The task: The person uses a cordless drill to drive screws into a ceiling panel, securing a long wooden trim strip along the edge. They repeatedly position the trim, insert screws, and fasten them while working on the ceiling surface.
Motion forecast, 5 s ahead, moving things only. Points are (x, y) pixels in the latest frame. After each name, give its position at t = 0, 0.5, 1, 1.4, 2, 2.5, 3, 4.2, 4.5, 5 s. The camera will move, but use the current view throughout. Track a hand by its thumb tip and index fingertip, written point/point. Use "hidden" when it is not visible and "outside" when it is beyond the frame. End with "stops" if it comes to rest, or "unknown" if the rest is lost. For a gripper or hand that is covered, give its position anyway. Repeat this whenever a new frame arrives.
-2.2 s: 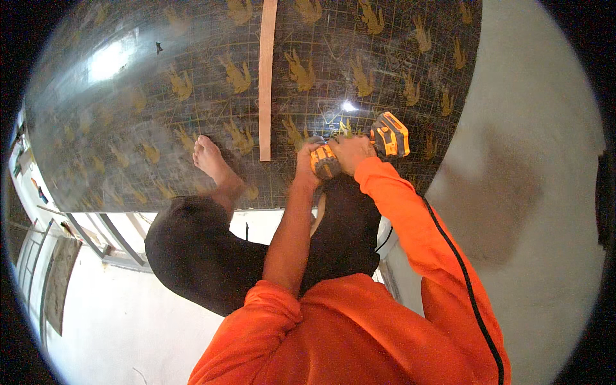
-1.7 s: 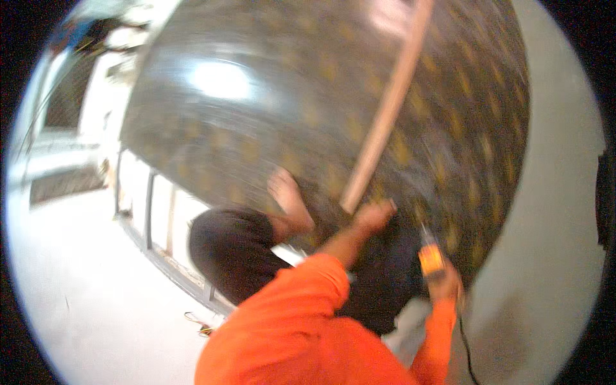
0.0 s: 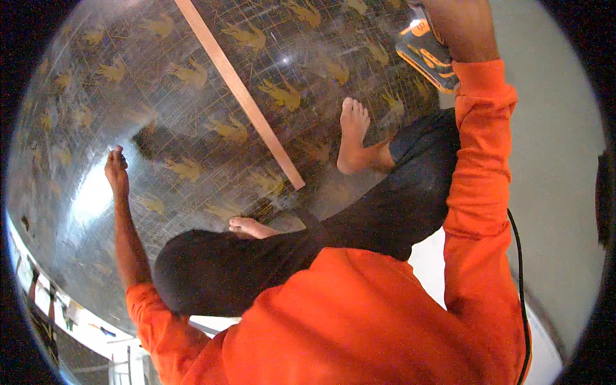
yellow and black cordless drill: (427, 48) outside outside outside outside outside outside outside outside outside
left hand: (122, 146)/(126, 152) (320, 148)/(313, 153) (308, 162)/(299, 171) (302, 165)/(294, 173) (276, 175)/(268, 180) (298, 166)/(291, 170) (334, 145)/(331, 148) (164, 118)/(161, 117) (132, 199)/(128, 198) (134, 181)/(123, 185)

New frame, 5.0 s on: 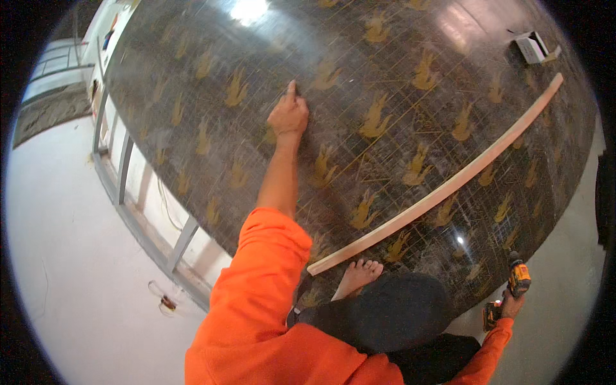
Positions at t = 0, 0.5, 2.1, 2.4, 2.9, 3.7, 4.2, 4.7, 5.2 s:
yellow and black cordless drill: (514, 287) (488, 299) (453, 288) (455, 284) (454, 282) (449, 281) (432, 302) (434, 300) (442, 294)
left hand: (298, 99)/(293, 83) (289, 84)/(287, 79) (293, 80)/(276, 63) (296, 80)/(273, 61) (296, 92)/(275, 65) (391, 234)/(396, 239) (423, 242)/(425, 244) (429, 242)/(429, 249) (430, 241)/(434, 245)
right hand: (507, 291)/(510, 285) (487, 302)/(489, 296) (442, 293)/(450, 281) (445, 289)/(454, 278) (445, 289)/(456, 276) (438, 289)/(444, 278) (425, 309)/(442, 293) (427, 308)/(443, 292) (436, 303)/(451, 287)

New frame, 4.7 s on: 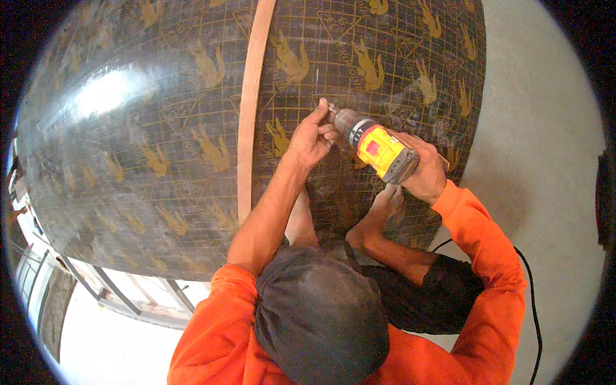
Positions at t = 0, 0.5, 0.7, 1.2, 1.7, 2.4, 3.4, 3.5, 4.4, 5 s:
yellow and black cordless drill: (383, 152) (379, 137) (378, 133) (380, 141) (412, 118) (394, 119) (361, 112) (358, 111) (397, 112) (420, 116)
left hand: (321, 102)/(330, 108) (321, 99)/(332, 99) (321, 98)/(331, 98) (329, 110)/(339, 111) (275, 27)/(279, 37) unknown
right hand: (385, 168)/(384, 133) (382, 153)/(381, 118) (379, 148)/(381, 118) (386, 157)/(381, 117) (403, 132)/(388, 107) (387, 130)/(370, 105) (359, 131)/(369, 113) (356, 131)/(364, 111) (366, 120)/(361, 111) (393, 136)/(378, 116)

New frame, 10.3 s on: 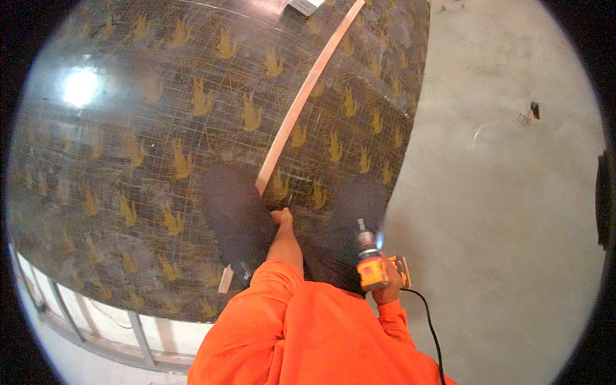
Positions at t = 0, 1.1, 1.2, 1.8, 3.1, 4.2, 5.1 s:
yellow and black cordless drill: (375, 268) (384, 261) (380, 258) (438, 244) (414, 190) (407, 141) (351, 172)
long wooden trim strip: (293, 116) (293, 116) (293, 116) (266, 139) (229, 117) stops
small dark screw: hidden hidden hidden hidden (371, 169) (415, 65) hidden
left hand: (285, 207)/(275, 212) (202, 222)/(196, 218) (201, 222)/(195, 218) (232, 194)/(224, 188) (369, 169)/(367, 166) (423, 60)/(409, 50) (296, 152)/(303, 153)
right hand: (366, 272)/(376, 254) (383, 279)/(380, 261) (382, 276)/(378, 258) (427, 252)/(435, 241) (427, 192)/(421, 181) (386, 143)/(400, 129) (349, 178)/(339, 158)

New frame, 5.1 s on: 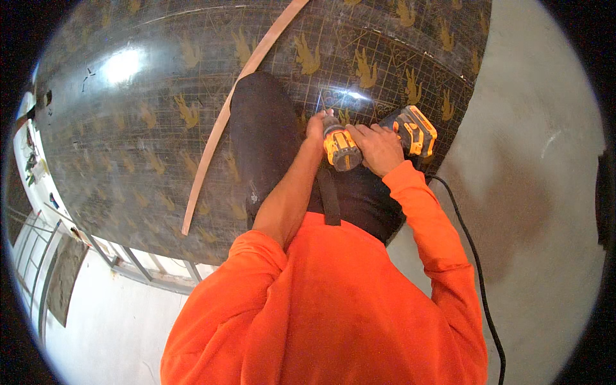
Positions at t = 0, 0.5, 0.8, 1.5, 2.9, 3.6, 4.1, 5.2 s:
yellow and black cordless drill: (368, 142) (372, 134) (375, 133) (373, 134) (371, 135) (370, 134) stops
left hand: (322, 109)/(330, 109) (336, 108)/(338, 113) (333, 108)/(338, 110) (324, 109)/(334, 110) (331, 121)/(340, 123) (328, 120)/(339, 123) (329, 118)/(340, 121) (332, 115)/(341, 118)
right hand: (365, 149)/(352, 127) (368, 145)/(354, 119) (371, 145)/(355, 117) (367, 144)/(356, 120) (359, 138)/(353, 123) (356, 134)/(354, 124) stops

